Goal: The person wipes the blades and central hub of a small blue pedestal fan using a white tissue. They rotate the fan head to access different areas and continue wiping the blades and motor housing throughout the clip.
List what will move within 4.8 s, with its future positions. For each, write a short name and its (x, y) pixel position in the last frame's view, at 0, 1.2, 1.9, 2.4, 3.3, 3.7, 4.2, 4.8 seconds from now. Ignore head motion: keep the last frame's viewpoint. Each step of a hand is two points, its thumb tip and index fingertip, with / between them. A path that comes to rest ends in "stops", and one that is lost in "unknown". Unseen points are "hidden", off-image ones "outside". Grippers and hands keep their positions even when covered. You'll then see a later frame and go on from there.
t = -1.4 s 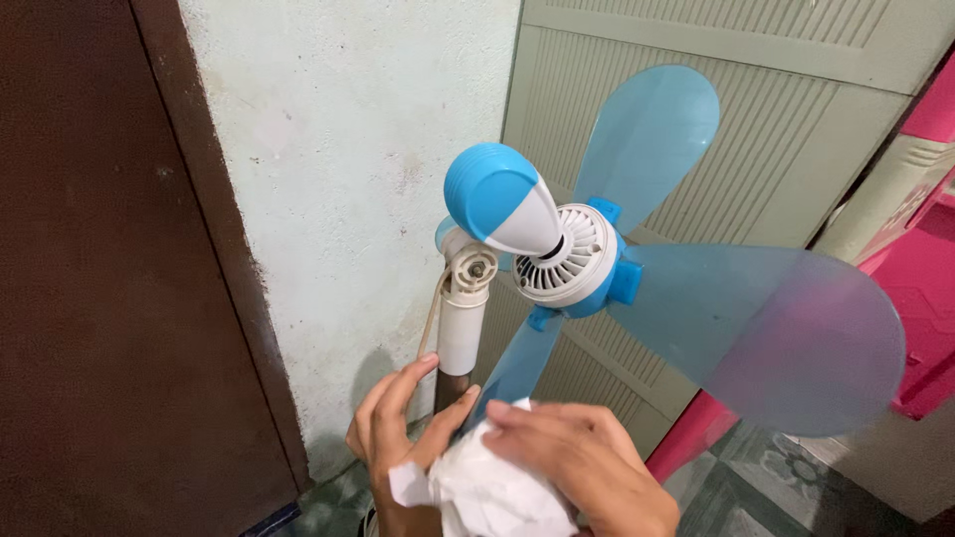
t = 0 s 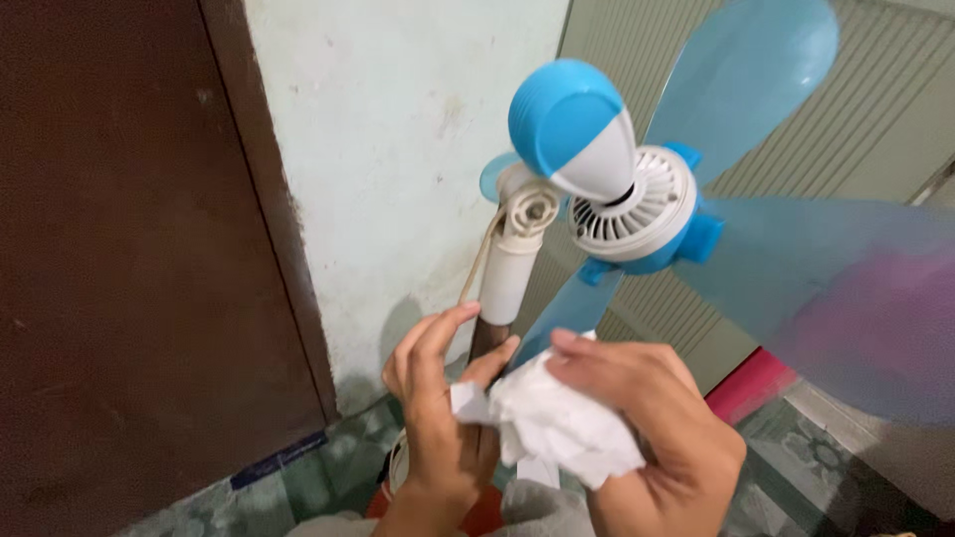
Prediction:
white tissue: (555, 422) (572, 375) (594, 395) (602, 373) (562, 378) (579, 379) (572, 309) (592, 304)
left hand: (506, 374)/(509, 347) (506, 388)/(501, 367) (504, 382)/(508, 342) (519, 419)/(492, 344) (567, 430)/(555, 351) (572, 408)/(554, 338) (565, 339)/(565, 281) (588, 328)/(608, 276)
right hand: (546, 420)/(565, 366) (572, 354)/(586, 310) (628, 397)/(627, 348) (607, 387)/(622, 340) (579, 422)/(582, 385) (613, 397)/(615, 356) (610, 328)/(609, 276) (563, 358)/(561, 278)

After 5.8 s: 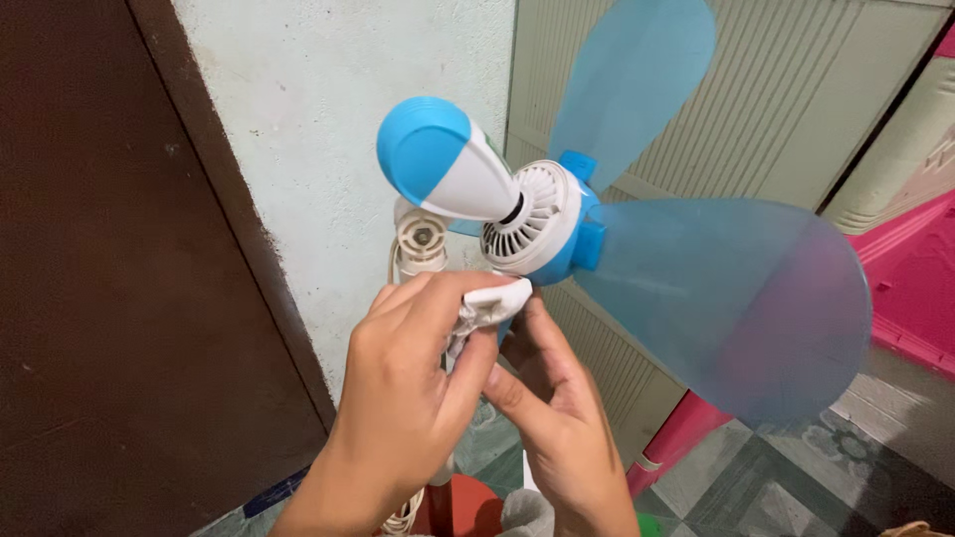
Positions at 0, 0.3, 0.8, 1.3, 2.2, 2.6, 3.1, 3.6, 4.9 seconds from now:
white tissue: (489, 306) (500, 312) (491, 311) (484, 334) (490, 333) (492, 323) (522, 308) (493, 330) (486, 321)
left hand: (485, 329)/(499, 284) (489, 337)/(507, 295) (489, 333)/(504, 288) (477, 358)/(497, 317) (477, 350)/(500, 313) (476, 342)/(497, 297) (509, 332)/(527, 282) (491, 352)/(506, 310) (481, 338)/(497, 294)

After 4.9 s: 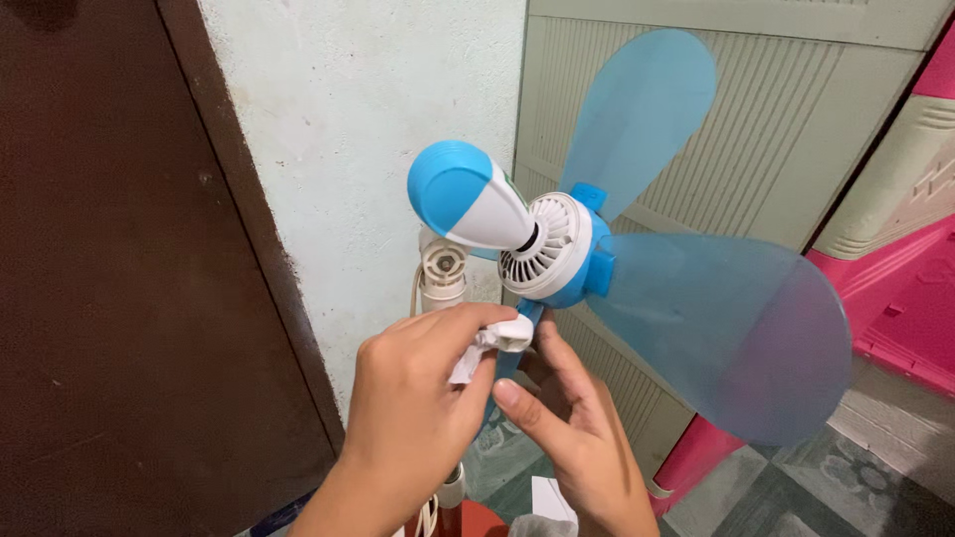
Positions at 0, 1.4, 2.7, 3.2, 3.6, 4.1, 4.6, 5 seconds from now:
white tissue: (497, 339) (517, 333) (517, 346) (483, 357) (524, 330) (499, 364) (500, 339) (519, 345)
left hand: (493, 355)/(507, 314) (504, 353)/(529, 308) (500, 363)/(521, 318) (488, 376)/(488, 352) (514, 348)/(532, 303) (490, 382)/(505, 334) (503, 356)/(504, 328) (506, 364)/(520, 317)

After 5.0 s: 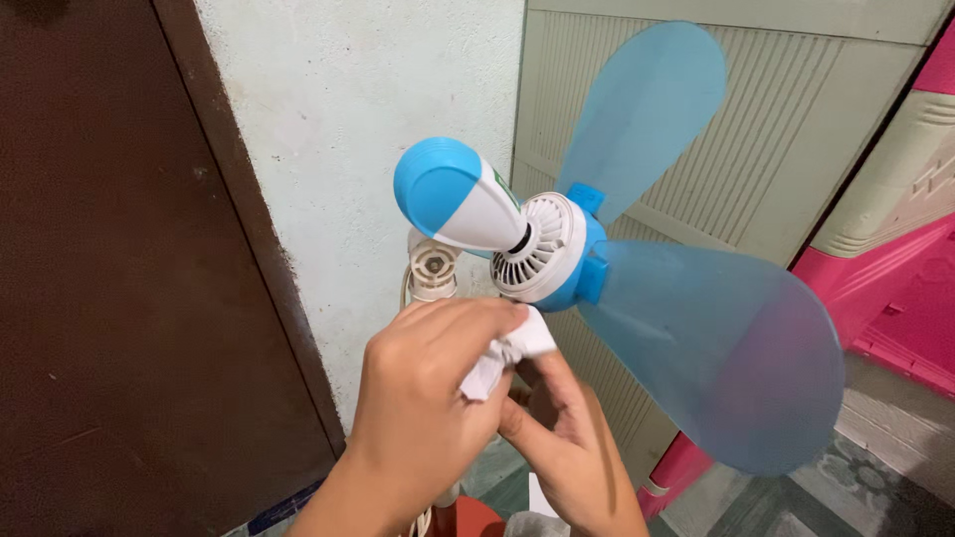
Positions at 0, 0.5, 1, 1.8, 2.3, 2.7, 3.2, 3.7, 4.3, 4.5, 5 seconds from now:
white tissue: (512, 345) (483, 370) (480, 403) (516, 366) (489, 484) (515, 444) (497, 400) (519, 490) (522, 384) (505, 417) (521, 496)
left hand: (499, 363)/(513, 316) (479, 382)/(492, 343) (489, 412)/(499, 376) (511, 387)/(524, 336) (493, 504)/(502, 448) (503, 465)/(513, 408) (490, 427)/(499, 369) (514, 520)/(521, 468) (507, 407)/(529, 354) (489, 447)/(505, 390) (516, 524)/(521, 485)
right hand: (490, 405)/(500, 322) (498, 397)/(505, 321) (566, 386)/(508, 341) (578, 397)/(527, 339) (578, 397)/(508, 340) (576, 396)/(509, 337) (558, 396)/(510, 335) (582, 391)/(512, 335) (576, 382)/(521, 331) (569, 390)/(509, 336) (589, 391)/(519, 336)

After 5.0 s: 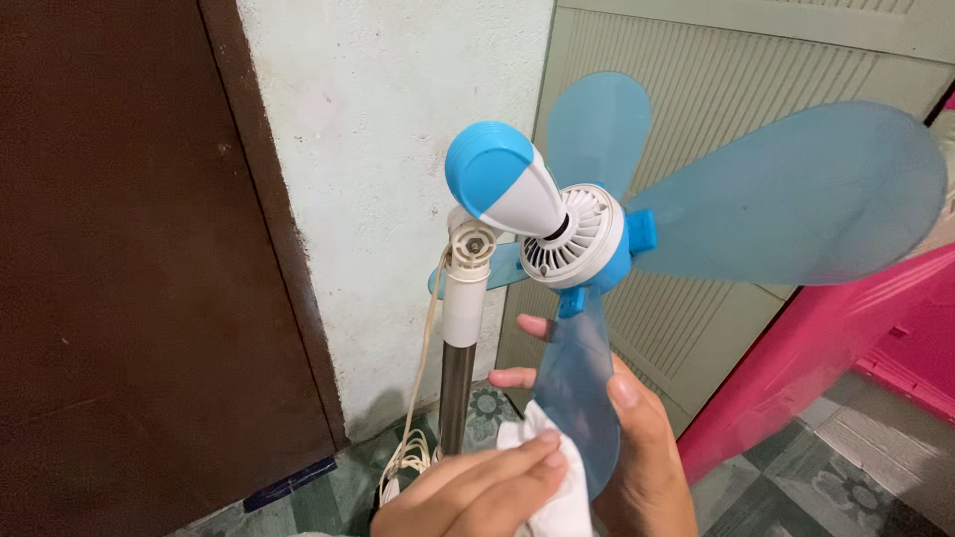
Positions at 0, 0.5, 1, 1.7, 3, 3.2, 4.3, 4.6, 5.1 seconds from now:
white tissue: (549, 474) (568, 370) (559, 313) (575, 319) (504, 438) (423, 379) (503, 142) (483, 147) (439, 151)
left hand: (545, 500)/(549, 465) (545, 384)/(578, 329) (567, 319)/(571, 293) (566, 333)/(586, 291) (506, 446)/(513, 420) (416, 381)/(423, 347) (564, 158)/(525, 157) (543, 148)/(518, 160) (509, 129)/(486, 144)
right hand: (622, 375)/(546, 325) (615, 374)/(550, 331) (587, 384)/(547, 328) (587, 391)/(550, 340) (649, 365)/(552, 339) (596, 360)/(568, 322) (434, 363)/(439, 348) (429, 371)/(432, 349) (424, 379)/(435, 363)

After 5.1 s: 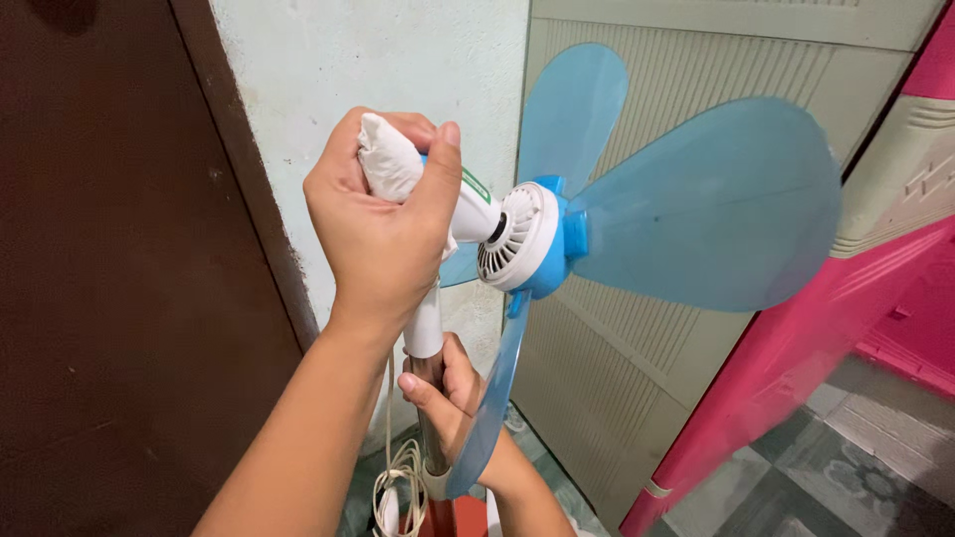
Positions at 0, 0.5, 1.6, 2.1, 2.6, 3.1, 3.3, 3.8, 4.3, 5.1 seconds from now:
white tissue: (388, 157) (358, 166) (434, 121) (454, 155) (429, 149) (427, 137) stops
blue and white pedestal fan: (521, 237) (522, 223) (529, 220) (544, 221) (541, 207) (533, 203) stops
left hand: (453, 132)/(433, 147) (423, 128)/(404, 151) (470, 143)/(453, 138) (518, 216)/(490, 171) (513, 199)/(480, 161) (507, 190)/(469, 159) stops
right hand: (403, 379)/(414, 363) (404, 379)/(410, 354) (411, 378)/(420, 365) (417, 378)/(426, 362) (428, 370)/(430, 343) (473, 346)/(469, 319) (485, 344)/(499, 305) (584, 393)/(601, 310) (508, 392)/(578, 285) (714, 486)/(667, 317)

